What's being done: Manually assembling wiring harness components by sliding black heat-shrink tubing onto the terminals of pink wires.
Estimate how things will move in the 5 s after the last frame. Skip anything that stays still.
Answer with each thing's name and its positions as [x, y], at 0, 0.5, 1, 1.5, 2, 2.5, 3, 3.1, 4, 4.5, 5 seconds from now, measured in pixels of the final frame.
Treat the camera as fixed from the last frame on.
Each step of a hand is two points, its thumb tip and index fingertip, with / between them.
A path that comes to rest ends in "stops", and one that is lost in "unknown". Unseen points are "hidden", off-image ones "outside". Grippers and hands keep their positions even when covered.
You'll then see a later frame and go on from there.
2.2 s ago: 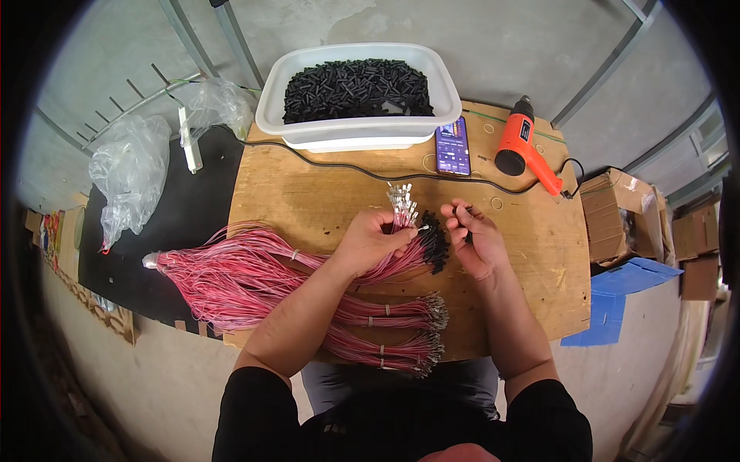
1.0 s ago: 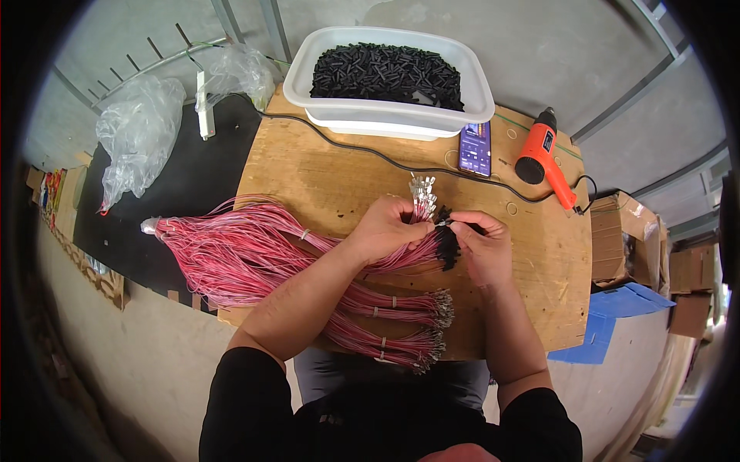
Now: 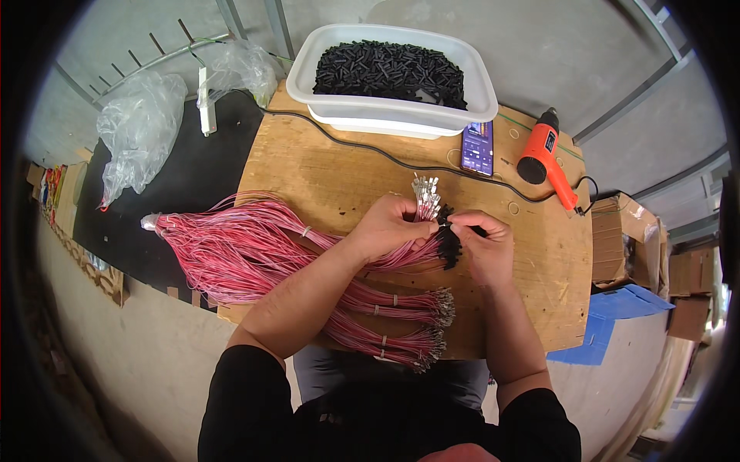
handful of black heat-shrink tubes: [478, 231] [471, 239] [471, 245] [467, 247] [474, 225] [464, 232] [465, 231] [470, 229] [483, 231] [473, 239] [473, 226]
left hand: [434, 226]/[432, 232] [430, 229]/[430, 231] [430, 229]/[430, 232] [431, 230]/[430, 232] [433, 235]/[433, 225] [433, 243]/[434, 229] [431, 235]/[433, 228] [433, 234]/[433, 230] [429, 224]/[428, 226] stops
right hand: [455, 228]/[454, 221] [467, 215]/[457, 216] [463, 218]/[453, 218] [457, 221]/[449, 221] [463, 216]/[458, 210] [440, 228]/[441, 227] [443, 227]/[445, 228] [447, 227]/[449, 226] [482, 209]/[478, 200] [467, 213]/[456, 207] [454, 223]/[452, 213]

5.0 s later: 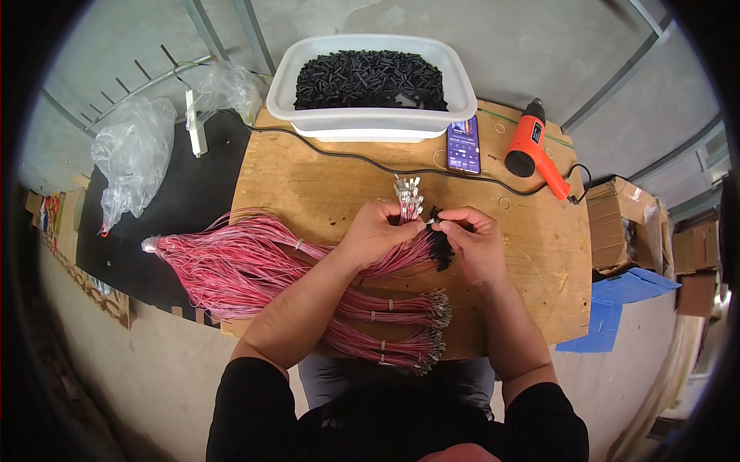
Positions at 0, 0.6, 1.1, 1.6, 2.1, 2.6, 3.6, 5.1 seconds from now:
bundle of pink wires with metal terminals: [409, 209] [411, 210] [413, 214] [413, 214] [411, 211] [411, 212] [422, 224] [415, 217]
handful of black heat-shrink tubes: [464, 225] [465, 226] [465, 228] [465, 230] [463, 241] [460, 246] [462, 227] [448, 232]
left hand: [420, 226]/[420, 227] [421, 227]/[420, 229] [423, 232]/[423, 231] [423, 232]/[423, 232] [418, 230]/[419, 231] [419, 232]/[420, 232] [428, 243]/[425, 231] [423, 238]/[426, 229]
right hand: [444, 224]/[441, 214] [445, 223]/[441, 216] [444, 226]/[441, 218] [443, 225]/[439, 220] [455, 214]/[444, 216] [447, 219]/[438, 220] [442, 223]/[438, 219] [426, 228]/[432, 229]

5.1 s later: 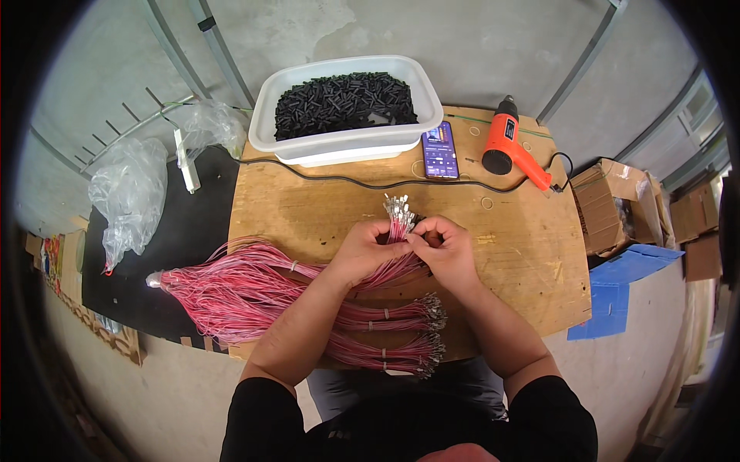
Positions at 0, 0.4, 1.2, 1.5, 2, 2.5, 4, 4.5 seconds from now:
handful of black heat-shrink tubes: [432, 238] [436, 235] [441, 234] [441, 235] [458, 231] [454, 234] stops
right hand: [410, 237]/[417, 237] [414, 233]/[419, 234] [420, 234]/[420, 233] [419, 234]/[419, 232] [455, 209]/[446, 201] [448, 213]/[442, 206] [428, 237]/[425, 229] [427, 234]/[424, 228]

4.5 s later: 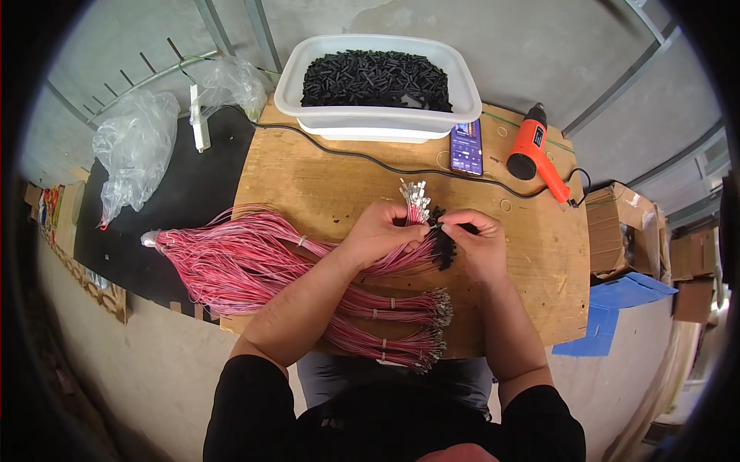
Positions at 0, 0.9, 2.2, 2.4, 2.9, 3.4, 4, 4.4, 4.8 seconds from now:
handful of black heat-shrink tubes: [468, 229] [463, 247] [462, 228] [481, 220] [474, 229] [470, 223] stops
right hand: [445, 227]/[443, 220] [452, 219]/[443, 220] [448, 221]/[444, 220] [484, 204]/[477, 197] [477, 203]/[470, 200] [453, 220]/[448, 211] [448, 224]/[445, 213] stops

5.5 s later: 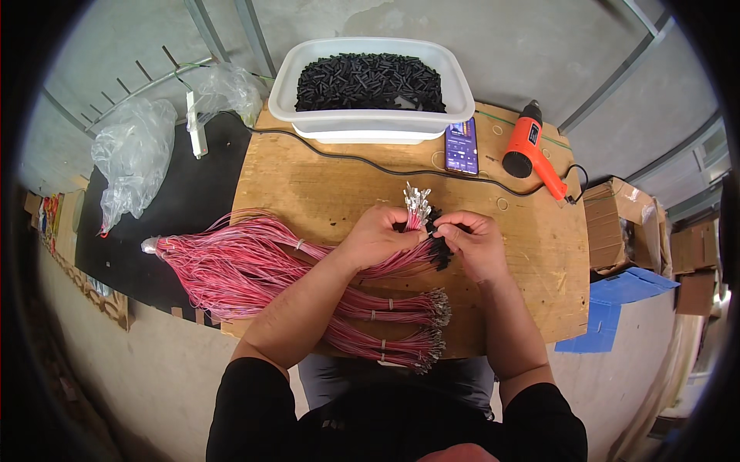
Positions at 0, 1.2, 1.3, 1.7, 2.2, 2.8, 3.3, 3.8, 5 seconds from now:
bundle of pink wires with metal terminals: [415, 217] [412, 217] [413, 217] [413, 217] [417, 217] [411, 211] [416, 218] [410, 211] [396, 193]
handful of black heat-shrink tubes: [462, 229] [459, 245] [459, 245] [458, 246] [463, 225] [454, 229] [455, 228] hidden hidden
left hand: [422, 236]/[421, 234] [420, 235]/[421, 234] [419, 236]/[420, 234] [420, 235]/[421, 234] [423, 232]/[423, 223] [417, 228]/[420, 223] [420, 238]/[423, 227] [416, 228]/[419, 226] [408, 210]/[409, 196]
right hand: [443, 227]/[437, 222] [446, 221]/[437, 223] [446, 221]/[436, 223] [446, 221]/[437, 222] [444, 220]/[439, 214] [434, 227]/[433, 226] [433, 226]/[433, 219] [428, 236]/[426, 227] [444, 252]/[444, 252]

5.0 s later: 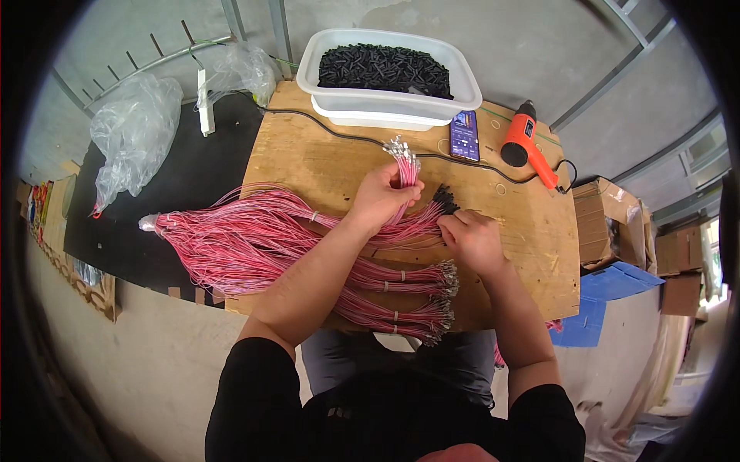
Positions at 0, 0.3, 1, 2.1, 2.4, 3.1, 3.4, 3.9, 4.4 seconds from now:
bundle of pink wires with metal terminals: [407, 172] [416, 177] [414, 179] [417, 183] [417, 184] [419, 183] [420, 183] stops
handful of black heat-shrink tubes: hidden [487, 208] [457, 189] [479, 203] [473, 199] stops
left hand: [418, 188]/[419, 175] [422, 196]/[424, 184] [424, 199]/[426, 192] [425, 198]/[425, 198] [425, 200]/[426, 199] [428, 198]/[428, 198] [428, 200]/[428, 200] stops
right hand: [450, 229]/[450, 229] [465, 204]/[464, 196] [435, 186]/[433, 186] [474, 184]/[471, 175] [470, 181]/[465, 174] [451, 195]/[449, 188] stops

